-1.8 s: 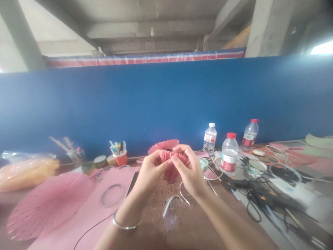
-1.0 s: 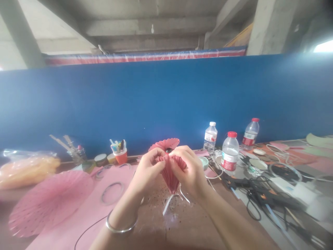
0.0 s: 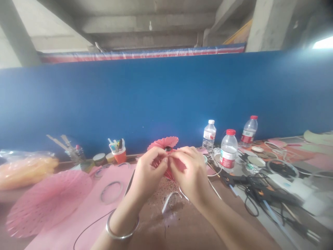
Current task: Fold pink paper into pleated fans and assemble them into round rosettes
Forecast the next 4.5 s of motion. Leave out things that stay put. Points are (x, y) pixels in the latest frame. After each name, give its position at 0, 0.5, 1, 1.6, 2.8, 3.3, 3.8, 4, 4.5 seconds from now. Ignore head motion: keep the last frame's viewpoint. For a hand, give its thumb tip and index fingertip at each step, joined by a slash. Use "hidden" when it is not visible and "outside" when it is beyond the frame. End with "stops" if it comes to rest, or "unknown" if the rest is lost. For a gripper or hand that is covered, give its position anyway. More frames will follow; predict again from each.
pink pleated paper fan: (168, 169) (170, 169) (171, 170) (173, 172) (176, 163) (175, 160) (175, 155) stops
right hand: (172, 158)/(168, 158) (173, 158)/(169, 162) (173, 160)/(171, 164) (173, 160)/(172, 165) (175, 156)/(170, 157) (173, 155)/(171, 159) (174, 155)/(172, 159) stops

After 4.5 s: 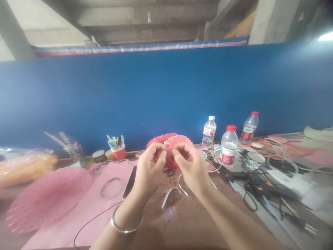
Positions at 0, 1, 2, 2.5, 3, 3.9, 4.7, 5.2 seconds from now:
pink pleated paper fan: (173, 151) (172, 150) (169, 144) (165, 139) (168, 136) (159, 132) (163, 135) (167, 131)
left hand: (163, 152)/(166, 154) (162, 150)/(165, 152) (150, 143)/(151, 143) (141, 141)/(142, 141) (143, 139)/(150, 142) (146, 144)/(146, 145) (154, 148)/(157, 145) (161, 149)/(158, 148)
right hand: (174, 151)/(173, 156) (174, 149)/(173, 154) (169, 159)/(161, 146) (167, 150)/(165, 151) (175, 144)/(175, 145) (178, 145)/(179, 143) (166, 156)/(168, 155) unknown

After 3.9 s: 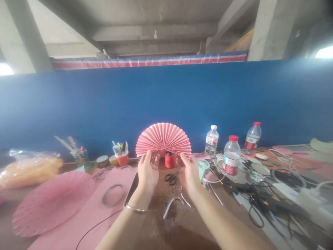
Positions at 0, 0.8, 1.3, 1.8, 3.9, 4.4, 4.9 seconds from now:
pink pleated paper fan: (164, 140) (168, 143) (171, 139) (174, 141) (183, 153) (167, 143) (165, 142)
left hand: (151, 151)/(151, 152) (159, 156)/(161, 153) (165, 157)/(162, 155) (169, 159)/(167, 158) (172, 167)/(173, 157) (166, 160)/(167, 158) (164, 159)/(166, 155)
right hand: (182, 153)/(183, 151) (169, 163)/(172, 163) unknown

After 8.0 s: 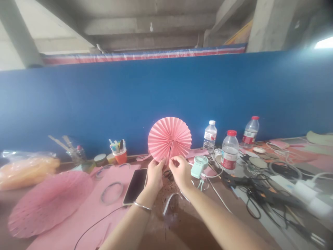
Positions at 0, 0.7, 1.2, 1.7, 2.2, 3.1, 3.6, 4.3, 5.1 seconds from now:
pink pleated paper fan: (170, 140) (173, 156) (174, 159) (172, 162) (163, 154) (163, 163) (159, 162) stops
left hand: (167, 158)/(165, 159) (171, 161)/(167, 152) (167, 161)/(169, 157) (164, 157)/(166, 156) (142, 148)/(141, 151) (140, 161)/(145, 158) (137, 160)/(141, 157) stops

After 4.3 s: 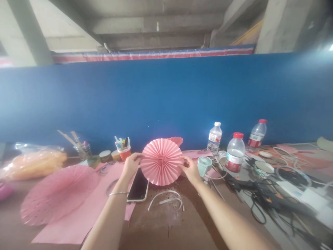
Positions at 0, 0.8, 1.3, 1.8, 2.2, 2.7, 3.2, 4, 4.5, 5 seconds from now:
pink pleated paper fan: (162, 161) (163, 162) (166, 161) (151, 159) (156, 175) (163, 175) (170, 179) (173, 180) (185, 179) (176, 179)
left hand: (142, 158)/(144, 156) (143, 159)/(145, 156) (147, 159)/(148, 158) (132, 154)/(133, 151) (142, 153)/(143, 144) (154, 155)/(159, 154) (155, 168)/(160, 170) (174, 192)/(179, 181) (156, 177)/(159, 177) (126, 179)/(126, 176)
right hand: (179, 165)/(180, 156) (182, 162)/(180, 162) (185, 160)/(184, 162) (194, 158)/(192, 157) (180, 161)/(183, 154) (180, 167)/(179, 159) (188, 169)/(183, 159) (176, 179)/(172, 171) (181, 180)/(176, 173) (182, 179)/(178, 171)

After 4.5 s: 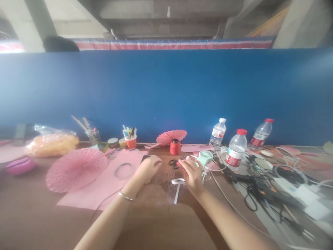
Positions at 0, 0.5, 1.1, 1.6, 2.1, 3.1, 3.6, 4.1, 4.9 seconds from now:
pink pleated paper fan: (186, 167) (178, 166) (178, 166) (179, 166) (178, 166) (181, 171) (179, 169) (176, 165) (180, 167)
coil of thin wire: (124, 171) (126, 169) (173, 165) (169, 164) (172, 169) (162, 166) (165, 167) (166, 167) (167, 176)
left hand: (159, 163)/(162, 164) (132, 163)/(132, 161) (175, 172)/(176, 166) (171, 175)/(173, 168) (175, 176)/(177, 173) (164, 170)/(166, 173) (165, 174)/(169, 175) (168, 174)/(171, 175) (167, 178)/(171, 178)
right hand: (182, 167)/(178, 161) (184, 167)/(180, 160) (178, 174)/(177, 161) (177, 175)/(173, 168) (179, 170)/(178, 171) (198, 159)/(202, 153) (193, 165)/(207, 156) (177, 172)/(174, 169) (172, 178)/(172, 179)

